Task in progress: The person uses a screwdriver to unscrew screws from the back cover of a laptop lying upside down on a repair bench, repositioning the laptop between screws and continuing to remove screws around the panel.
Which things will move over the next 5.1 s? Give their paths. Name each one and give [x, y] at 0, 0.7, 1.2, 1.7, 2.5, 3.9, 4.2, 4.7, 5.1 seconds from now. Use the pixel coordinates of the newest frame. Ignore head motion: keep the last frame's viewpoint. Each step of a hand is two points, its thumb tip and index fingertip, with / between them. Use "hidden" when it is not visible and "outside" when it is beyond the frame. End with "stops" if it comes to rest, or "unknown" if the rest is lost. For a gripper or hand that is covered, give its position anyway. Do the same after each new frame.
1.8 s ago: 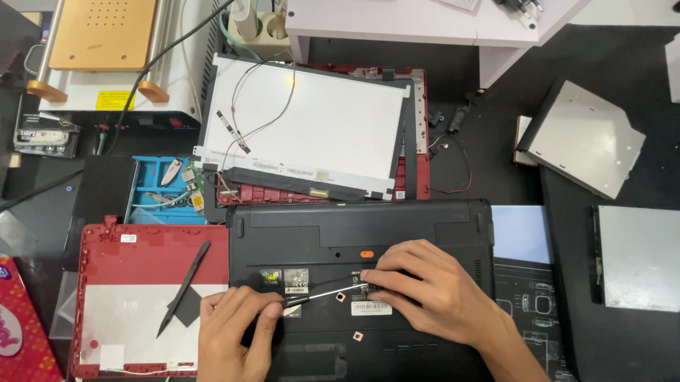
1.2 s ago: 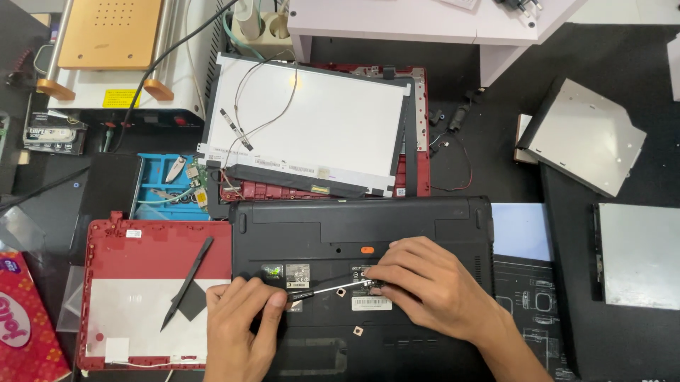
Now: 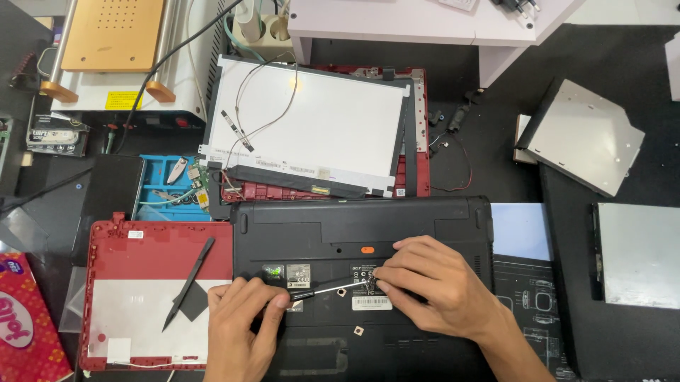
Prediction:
right hand: [381, 286]/[377, 275] [391, 278]/[390, 269] [379, 287]/[378, 263] [389, 281]/[386, 269] [392, 274]/[387, 264] [384, 277]/[388, 267] [384, 281]/[394, 267] [389, 278]/[401, 267] [390, 275]/[397, 265]

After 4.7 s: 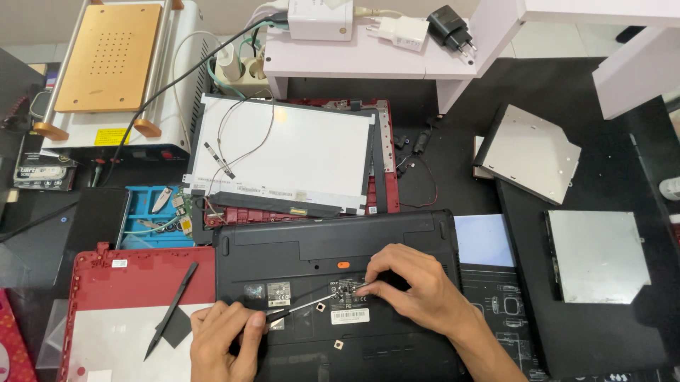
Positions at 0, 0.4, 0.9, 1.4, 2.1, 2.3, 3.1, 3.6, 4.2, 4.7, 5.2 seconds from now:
black-handled screwdriver: [287, 312] [285, 310] [279, 306] [327, 293] hidden hidden hidden hidden hidden [326, 286] [322, 286]
black laptop: [340, 305] [340, 305] [340, 305] [340, 305] [334, 320] [337, 320] [335, 324] [336, 324] [339, 315] stops
left hand: [260, 314]/[259, 327] [260, 314]/[260, 322] [256, 315]/[255, 304] [303, 315]/[306, 283] [415, 356]/[400, 332] [438, 344]/[421, 321] [393, 317]/[390, 274] [390, 317]/[383, 289] [373, 324]/[372, 296] [302, 305]/[300, 285] [297, 304]/[292, 283]
right hand: [361, 291]/[372, 280] [362, 288]/[367, 278] [365, 289]/[374, 280] [427, 236]/[434, 208] [415, 235]/[417, 225] [416, 235]/[417, 225] [413, 237]/[415, 226] [414, 237]/[416, 226] [415, 242]/[420, 213] [394, 291]/[390, 273] [388, 282]/[388, 274]

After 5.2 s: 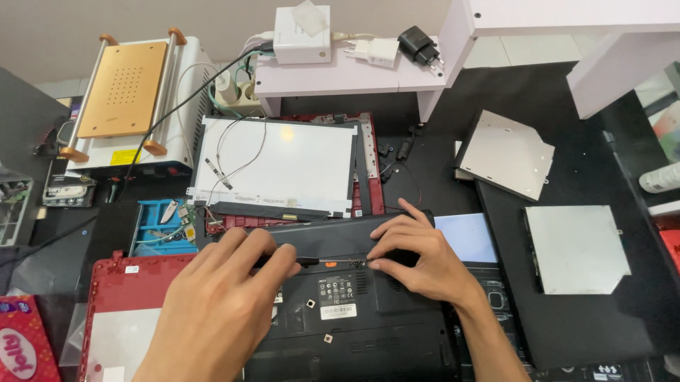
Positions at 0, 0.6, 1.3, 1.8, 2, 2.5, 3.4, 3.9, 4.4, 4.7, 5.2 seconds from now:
black-handled screwdriver: [308, 261] [292, 263] [295, 265] [287, 278] [296, 285] [300, 284] [303, 286] [303, 286] [298, 285] stops
left hand: [287, 278]/[281, 259] [274, 282]/[262, 267] [276, 284]/[267, 267] [261, 290]/[255, 291] [274, 297]/[269, 295] [279, 293]/[276, 292] [280, 295]/[276, 293] [281, 299]/[275, 291] [279, 295]/[273, 291] [273, 295]/[268, 292] [273, 295]/[270, 293]
right hand: [375, 268]/[374, 260] [369, 265]/[366, 257] [366, 265]/[364, 257] [373, 246]/[367, 236] [356, 263]/[348, 253] [355, 274]/[350, 255] [366, 262]/[358, 255] [367, 263]/[362, 252] [368, 257]/[364, 247] [372, 251]/[370, 242] [374, 252]/[369, 244]

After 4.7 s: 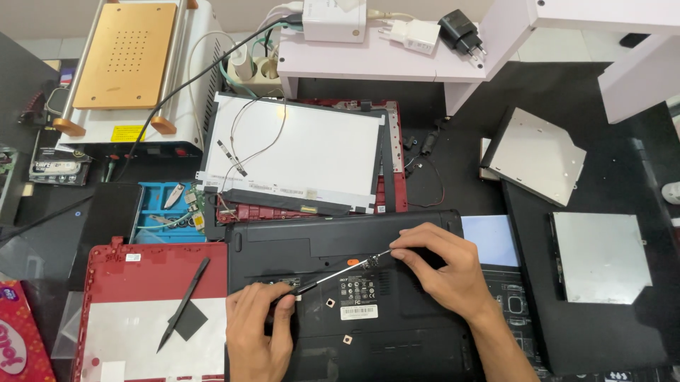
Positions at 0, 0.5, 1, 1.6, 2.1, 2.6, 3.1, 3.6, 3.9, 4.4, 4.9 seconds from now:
black-handled screwdriver: [314, 284] [315, 284] [318, 287] [319, 289] [321, 290] [322, 289] [321, 291] [310, 293] [306, 291] [302, 293] [247, 328]
left hand: [291, 295]/[287, 291] [291, 295]/[288, 292] [297, 296]/[290, 291] [296, 295]/[292, 293] [298, 297]/[294, 293] [297, 296]/[294, 294] [298, 297]/[294, 295] [285, 300]/[282, 299] [281, 301]/[277, 300] [277, 307]/[271, 294] [219, 348]/[209, 332]
right hand: [398, 254]/[397, 245] [400, 255]/[395, 247] [388, 270]/[385, 263] [375, 286]/[369, 270] [376, 290]/[373, 278] [376, 289]/[376, 283] [380, 285]/[379, 280] [396, 255]/[390, 248] [391, 259]/[388, 251] [385, 266]/[382, 256] [376, 307]/[365, 257]

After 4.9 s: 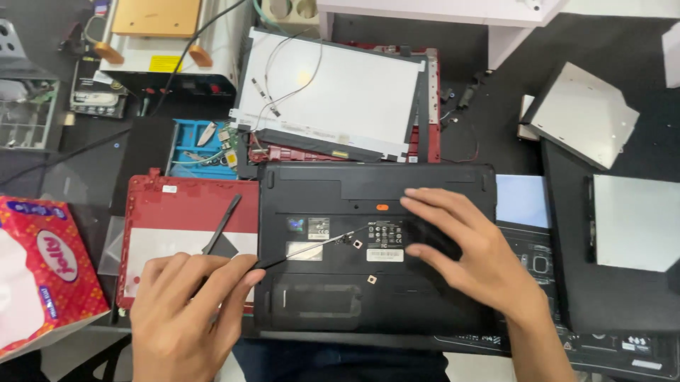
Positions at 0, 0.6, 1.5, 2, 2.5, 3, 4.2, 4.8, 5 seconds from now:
black-handled screwdriver: [285, 259] [198, 323] [179, 326] [178, 329] [177, 331] hidden [213, 307] [210, 309] [215, 306]
left hand: [257, 274]/[249, 258] [171, 346]/[159, 331] [247, 320]/[218, 323] [251, 325]/[259, 297] [233, 319]/[232, 311] [275, 320]/[266, 304] [171, 330]/[174, 313] [174, 338]/[176, 308] [187, 337]/[189, 301]
right hand: [411, 253]/[406, 202] [326, 343]/[319, 290] [285, 343]/[267, 278] [281, 340]/[275, 278] [287, 339]/[274, 277] [285, 335]/[275, 279] [281, 342]/[274, 279] [277, 337]/[273, 278] [277, 336]/[275, 277]

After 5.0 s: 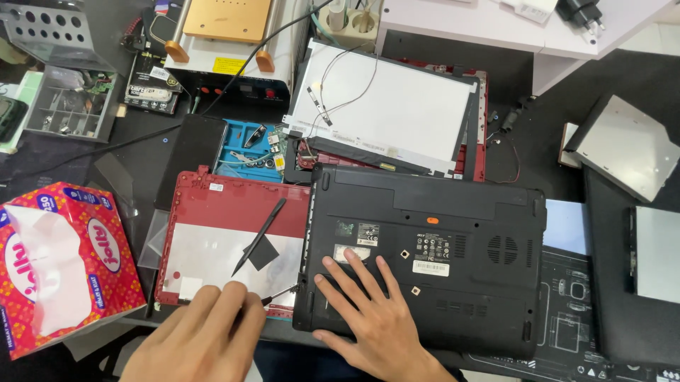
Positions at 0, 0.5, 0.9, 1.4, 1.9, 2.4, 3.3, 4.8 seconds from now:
black-handled screwdriver: [267, 301] [281, 299] [292, 297] [276, 303] [279, 299] [282, 261] [286, 208] [230, 315]
left hand: [241, 329]/[243, 294] [293, 331]/[288, 314] [293, 311]/[253, 302] [257, 336]/[255, 311] [266, 344]/[259, 312] [287, 336]/[275, 317] [329, 233]/[310, 211] [201, 328]/[196, 316]
right hand: [317, 337]/[319, 278] [317, 336]/[319, 277] [318, 337]/[319, 279] [317, 338]/[319, 279] [315, 338]/[316, 279] [323, 336]/[320, 282] [530, 252]/[560, 215] [321, 318]/[318, 265]

